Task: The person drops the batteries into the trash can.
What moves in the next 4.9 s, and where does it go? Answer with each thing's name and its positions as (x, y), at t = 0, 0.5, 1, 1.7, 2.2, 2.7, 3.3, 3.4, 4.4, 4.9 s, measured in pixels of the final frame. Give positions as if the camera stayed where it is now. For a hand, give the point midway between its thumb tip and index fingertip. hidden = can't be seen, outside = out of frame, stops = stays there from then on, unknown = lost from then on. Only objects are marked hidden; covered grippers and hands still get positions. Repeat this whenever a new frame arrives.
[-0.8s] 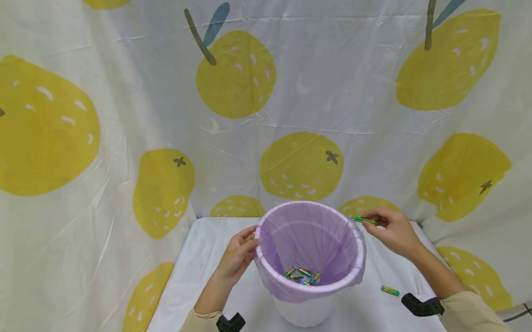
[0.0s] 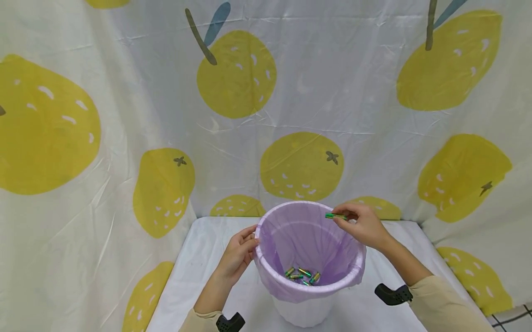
green and gold battery: (336, 217) (324, 215) hidden hidden hidden hidden hidden hidden hidden hidden
right hand: (340, 218) (328, 217) (329, 217) (341, 219) (349, 222) (359, 225) (373, 231) (374, 232) (384, 252) (391, 264)

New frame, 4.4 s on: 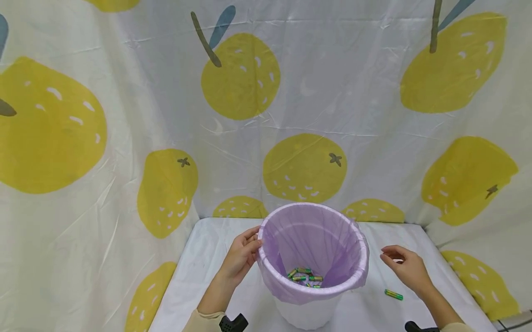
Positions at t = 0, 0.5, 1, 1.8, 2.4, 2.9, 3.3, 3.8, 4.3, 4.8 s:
green and gold battery: (394, 294) (394, 294) (394, 294) (394, 293) (395, 286) (396, 276) (397, 269) (394, 256) (384, 235) (380, 229)
right hand: (387, 254) (394, 267) (400, 283) (400, 297) (399, 288) (400, 278) (402, 270) (398, 257) (392, 237) (387, 230)

